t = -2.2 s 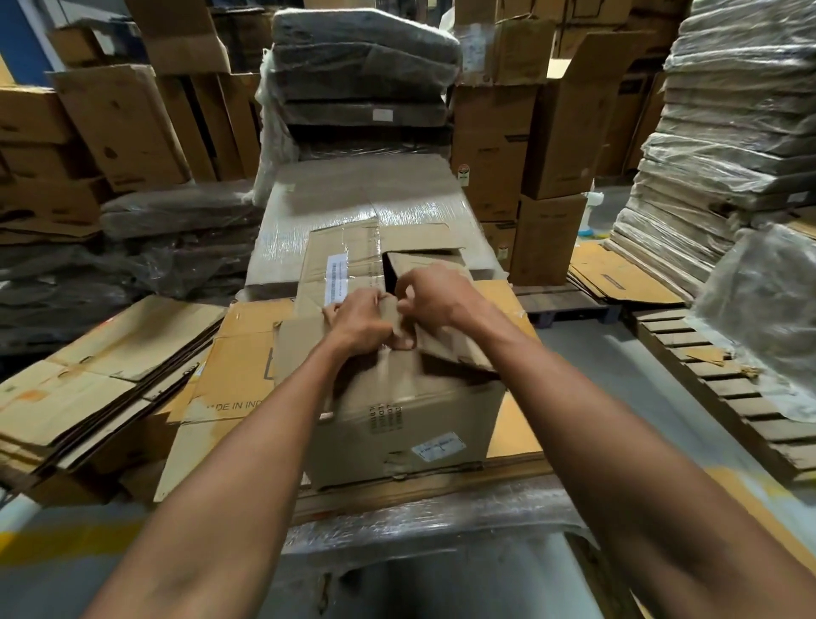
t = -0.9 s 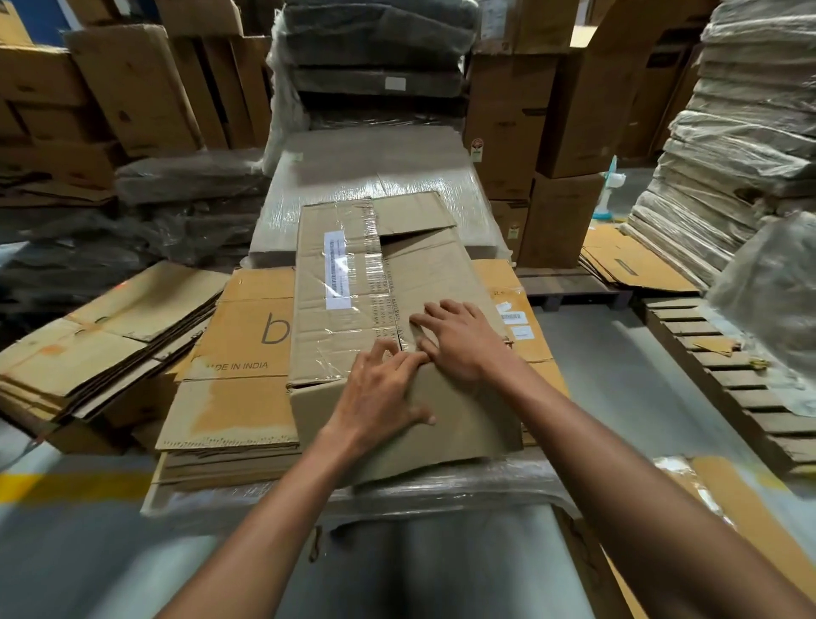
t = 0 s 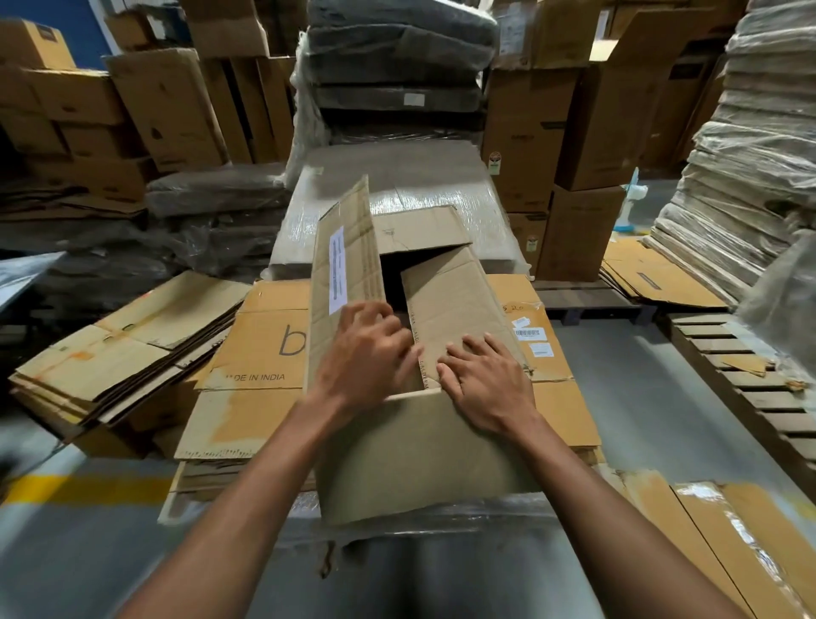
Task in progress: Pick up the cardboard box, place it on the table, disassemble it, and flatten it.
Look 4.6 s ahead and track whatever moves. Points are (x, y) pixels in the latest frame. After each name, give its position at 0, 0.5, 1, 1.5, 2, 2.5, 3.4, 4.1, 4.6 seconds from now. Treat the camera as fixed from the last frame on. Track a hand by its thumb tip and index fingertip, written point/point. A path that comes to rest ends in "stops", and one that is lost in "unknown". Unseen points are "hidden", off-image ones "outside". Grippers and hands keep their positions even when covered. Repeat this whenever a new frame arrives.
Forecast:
tan cardboard box with white labels: (414, 357) (395, 360) (401, 370) (398, 368) (385, 317) (434, 329) (453, 338) (448, 345) (451, 363)
left hand: (421, 347)/(401, 351) (279, 347)/(251, 344) (310, 392)/(295, 351) (303, 391)/(308, 373) (310, 335)/(294, 284) (397, 379)/(384, 367) (365, 353)/(329, 301) (314, 345)/(286, 321) (298, 360)/(286, 336)
right hand: (442, 366)/(441, 366) (444, 364)/(440, 366) (415, 357)/(418, 367) (296, 359)/(308, 359) (358, 326)/(353, 315) (534, 363)/(521, 359) (437, 394)/(452, 381) (437, 399)/(452, 386) (410, 340)/(416, 335)

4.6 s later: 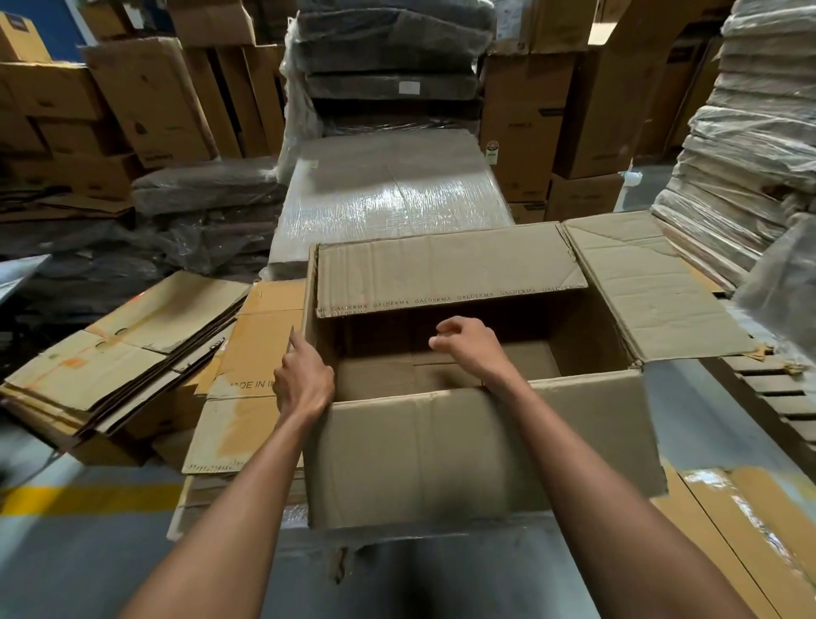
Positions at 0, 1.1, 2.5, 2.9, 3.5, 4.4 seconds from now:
tan cardboard box with white labels: (472, 364) (478, 384) (462, 356) (452, 349) (436, 336) (409, 323)
left hand: (311, 366)/(297, 341) (299, 409)/(275, 376) unknown
right hand: (430, 342)/(435, 336) (459, 239)/(448, 228) (646, 386)/(632, 372) unknown

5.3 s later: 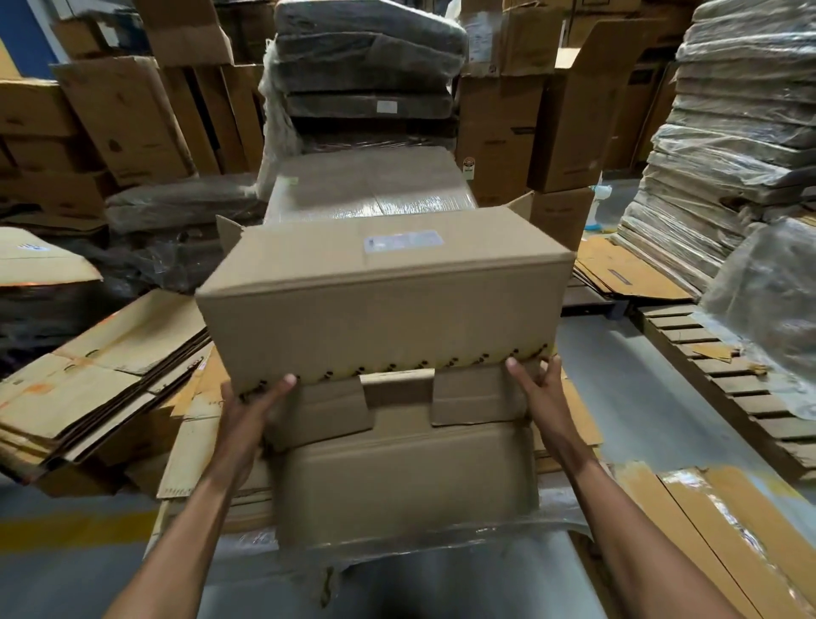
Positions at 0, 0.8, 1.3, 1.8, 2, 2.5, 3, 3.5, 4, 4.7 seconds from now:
tan cardboard box with white labels: (393, 357) (392, 388) (395, 386) (387, 386) (380, 366) (378, 352) (378, 342) (383, 345) (390, 379) (397, 381)
left hand: (296, 377)/(256, 360) (291, 351)/(211, 353) (339, 392)/(248, 353) (319, 406)/(249, 361) (321, 415)/(250, 367) (320, 408)/(250, 356) (318, 406)/(250, 352) (317, 404)/(255, 353) (317, 383)/(266, 338) (359, 394)/(349, 375)
right hand: (511, 356)/(537, 340) (508, 346)/(536, 313) (508, 361)/(520, 320) (398, 321)/(409, 285) (382, 246)/(403, 187) (403, 252)/(396, 207) (411, 256)/(394, 200) (420, 355)/(416, 340) (453, 332)/(453, 328) (524, 374)/(547, 305)

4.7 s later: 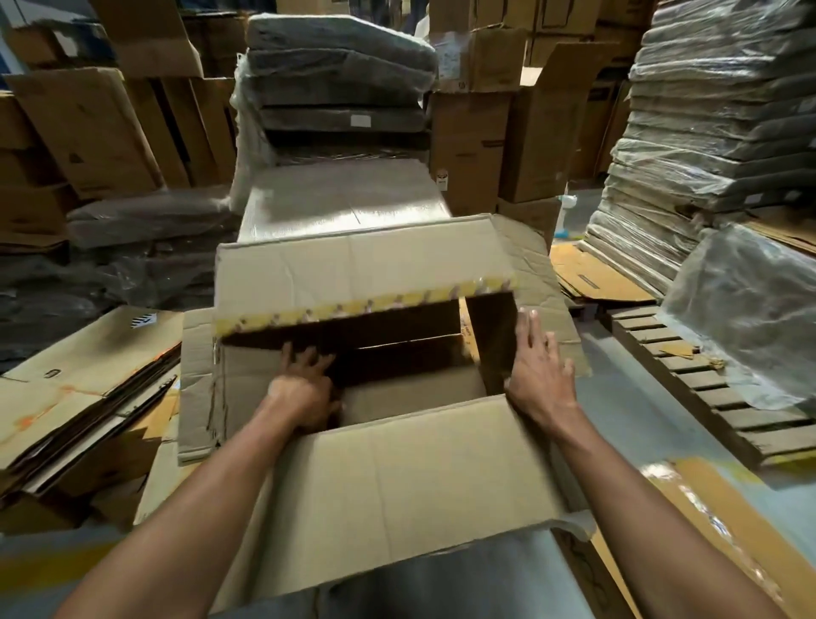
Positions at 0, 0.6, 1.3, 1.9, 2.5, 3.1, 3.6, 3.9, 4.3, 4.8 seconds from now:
tan cardboard box with white labels: (383, 389) (380, 373) (366, 343) (372, 340) (361, 318) (376, 341) (383, 351) (380, 352) (364, 313) (382, 267)
left hand: (345, 404)/(334, 387) (265, 339)/(279, 304) (192, 315)/(193, 337) (192, 310)/(201, 329) (177, 189)/(176, 193) (279, 213)/(293, 176) (260, 187)/(256, 149) (247, 210)/(239, 177) (300, 329)/(290, 317) (304, 232)/(296, 226)
right hand: (505, 377)/(524, 310) (511, 349)/(508, 301) (476, 341)/(497, 326) (479, 390)/(496, 386) (436, 159)/(416, 164) (395, 159)/(374, 172) (366, 158)/(352, 177) (390, 165)/(376, 169) (407, 115)/(395, 131) (497, 349)/(467, 353)

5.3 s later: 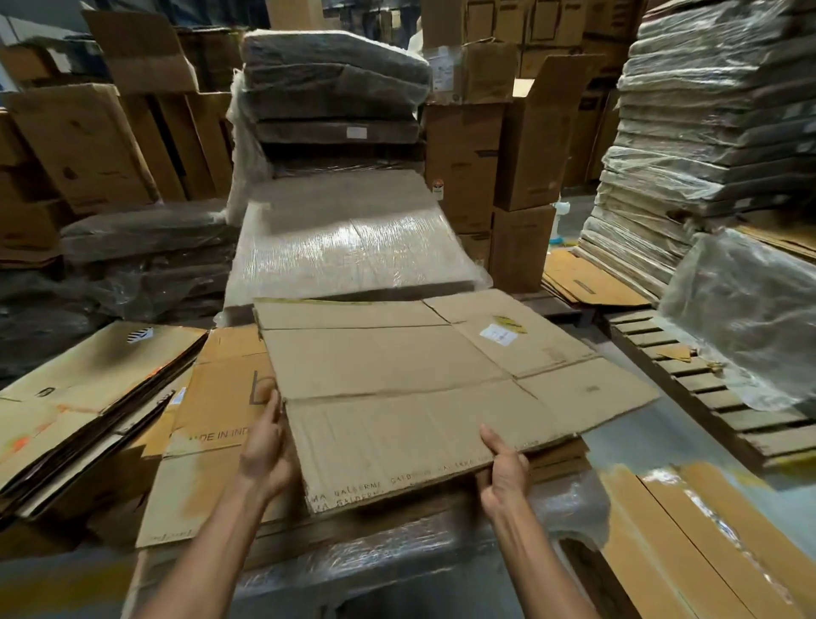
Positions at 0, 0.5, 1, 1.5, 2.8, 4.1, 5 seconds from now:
tan cardboard box with white labels: (433, 383) (328, 387) (239, 404) (323, 417) (317, 466) stops
orange-brown cardboard box with torn seam: (637, 551) (637, 551) (637, 551) (637, 551) (648, 553) (750, 393) (378, 347)
left hand: (284, 388)/(317, 388) (331, 438)/(328, 438) (254, 489)/(249, 489) (336, 500)/(348, 506) outside (732, 415)/(681, 415) (329, 362)/(281, 372)
right hand: (473, 433)/(484, 441) (395, 411)/(398, 417) (443, 463)/(465, 465) (482, 486)/(474, 482) outside outside (469, 349)/(477, 343)

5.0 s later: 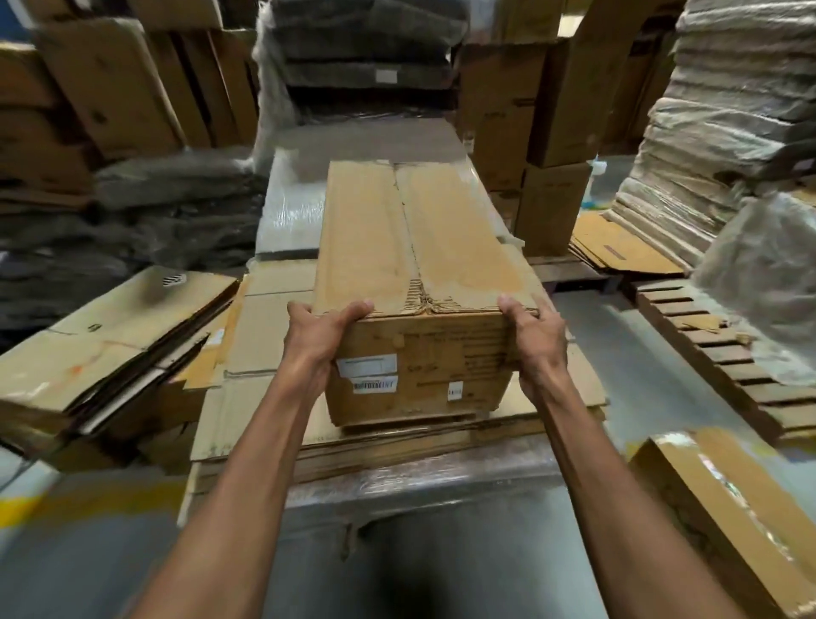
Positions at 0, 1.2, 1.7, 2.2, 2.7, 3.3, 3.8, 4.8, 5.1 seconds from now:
orange-brown cardboard box with torn seam: (414, 287) (407, 283) (415, 265) (406, 212) (409, 287) (424, 291) (422, 289) (423, 289) (433, 280)
left hand: (371, 296)/(323, 305) (441, 274)/(419, 222) (451, 230)/(420, 191) (380, 266)/(350, 279) (418, 367)/(414, 374) (405, 298)/(406, 285) (417, 288)/(414, 274) (455, 279)/(435, 259) (484, 315)/(491, 293)
right hand: (506, 291)/(513, 288) (445, 353)/(432, 359) (428, 303)/(435, 302) (409, 190)/(454, 124) (400, 318)/(381, 254) (415, 349)/(416, 323) (418, 297)/(417, 280) (468, 226)/(459, 232) (444, 270)/(434, 272)

